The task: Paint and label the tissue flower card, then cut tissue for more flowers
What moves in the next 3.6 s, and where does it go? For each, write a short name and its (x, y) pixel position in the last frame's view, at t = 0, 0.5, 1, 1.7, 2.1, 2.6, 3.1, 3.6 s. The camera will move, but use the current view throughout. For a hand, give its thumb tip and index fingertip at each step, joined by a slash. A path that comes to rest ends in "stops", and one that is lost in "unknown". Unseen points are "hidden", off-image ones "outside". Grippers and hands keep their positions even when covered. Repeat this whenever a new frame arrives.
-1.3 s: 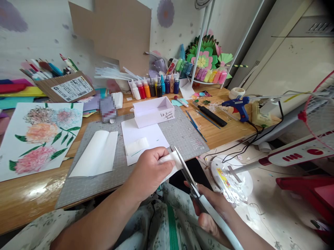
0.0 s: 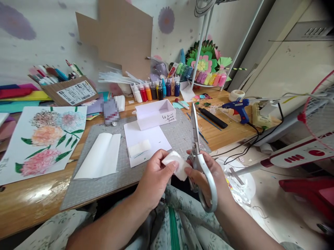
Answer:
large silver scissors: (198, 154) (202, 151) (200, 154) (207, 178) (206, 192) (205, 192) stops
small folded white tissue: (176, 165) (175, 163) (175, 166) (176, 169) (174, 170) (175, 171) (173, 174) (174, 175)
left hand: (178, 161)/(173, 164) (178, 163)/(174, 166) (182, 163)/(181, 165) (179, 162)/(181, 167) (179, 164)/(181, 168) (180, 165)/(180, 174) stops
right hand: (183, 170)/(189, 154) (187, 163)/(192, 150) (188, 166)/(192, 151) (204, 199)/(198, 169) (198, 221)/(197, 175) (198, 223)/(197, 174) (200, 224)/(194, 179) (198, 217)/(195, 188)

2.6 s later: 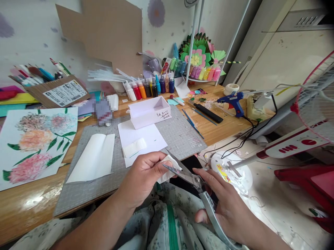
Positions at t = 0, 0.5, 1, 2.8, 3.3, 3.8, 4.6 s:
large silver scissors: (201, 187) (200, 188) (199, 187) (204, 190) (200, 197) (195, 192) (186, 184)
small folded white tissue: (169, 169) (167, 172) (168, 172) (170, 148) (166, 143) (170, 151) (169, 152)
left hand: (174, 162)/(174, 171) (173, 164)/(177, 170) (173, 164)/(176, 170) (169, 149)/(171, 154) (161, 145)/(162, 146) (168, 152)/(166, 154) (167, 152)/(160, 159)
right hand: (194, 219)/(193, 171) (195, 220)/(189, 175) (194, 213)/(191, 185) (216, 221)/(191, 183) (217, 230)/(188, 190) unknown

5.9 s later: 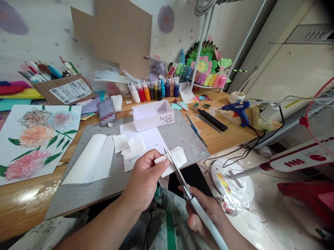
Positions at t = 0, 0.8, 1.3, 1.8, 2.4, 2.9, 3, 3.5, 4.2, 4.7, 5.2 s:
large silver scissors: (188, 194) (188, 197) (223, 194) (209, 164) (210, 163) (201, 148) (201, 144) (206, 144) (205, 139) (197, 138) (197, 138)
small folded white tissue: (172, 160) (175, 160) (172, 155) (184, 176) (180, 177) (145, 107) (148, 109) (156, 126) (151, 132) stops
left hand: (170, 159)/(161, 168) (173, 159)/(169, 163) (171, 159)/(166, 159) (190, 183)/(183, 184) (184, 182)/(176, 181) (145, 106)/(141, 112) (148, 108)/(143, 112) (155, 122)/(151, 125) (134, 162)/(136, 153) (115, 139)/(119, 134) (115, 136)/(113, 140)
right hand: (188, 219)/(175, 194) (191, 221)/(180, 211) (212, 215)/(202, 190) (189, 178)/(196, 158) (187, 178)/(195, 159) (190, 153)/(190, 147) (192, 150)/(191, 146) (197, 150)/(194, 144) (202, 146)/(206, 136) (143, 141)/(137, 143) (138, 142)/(135, 139)

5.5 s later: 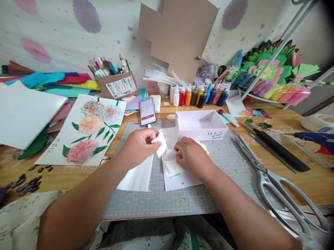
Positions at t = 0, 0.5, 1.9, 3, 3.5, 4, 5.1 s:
stack of white tissue pieces: (171, 165) (161, 145) (160, 150) (178, 142) (177, 163) (183, 164) (180, 166)
left hand: (161, 143)/(151, 147) (171, 152)/(165, 147) (168, 156)/(167, 147) (169, 154)/(183, 149) (173, 166)/(173, 160) (178, 169)/(179, 162) (178, 169)/(181, 164)
right hand: (181, 154)/(177, 154) (181, 154)/(180, 153) (178, 171)/(176, 165) (183, 139)/(176, 143) (187, 169)/(186, 163) (189, 172)/(186, 161) (198, 182)/(201, 177)

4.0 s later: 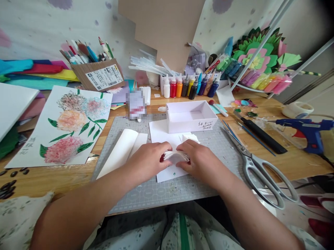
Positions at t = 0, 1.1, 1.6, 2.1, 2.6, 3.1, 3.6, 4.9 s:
left hand: (170, 161)/(170, 154) (170, 160)/(172, 156) (170, 162)/(172, 157) (171, 162)/(174, 154) (173, 161)/(177, 162) (172, 159)/(179, 157) (172, 159)/(180, 158) (173, 161)/(178, 158)
right hand: (181, 163)/(178, 152) (189, 172)/(191, 167) (188, 166)/(186, 167) (185, 167)/(188, 164) (189, 164)/(186, 168) (189, 164)/(190, 162) (191, 165)/(188, 166) (194, 167)/(192, 168)

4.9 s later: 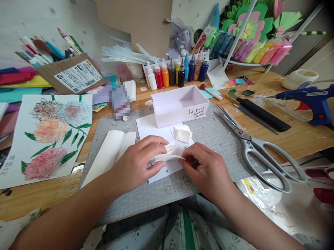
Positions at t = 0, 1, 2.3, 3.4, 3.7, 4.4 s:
left hand: (162, 159)/(166, 155) (164, 162)/(167, 157) (169, 162)/(172, 156) (165, 158)/(172, 160) (166, 161)/(168, 159) (162, 163)/(163, 154)
right hand: (187, 161)/(184, 163) (184, 160)/(181, 158) (186, 164)/(175, 164) (179, 161)/(170, 155) (180, 158)/(178, 160) (176, 159)/(174, 157)

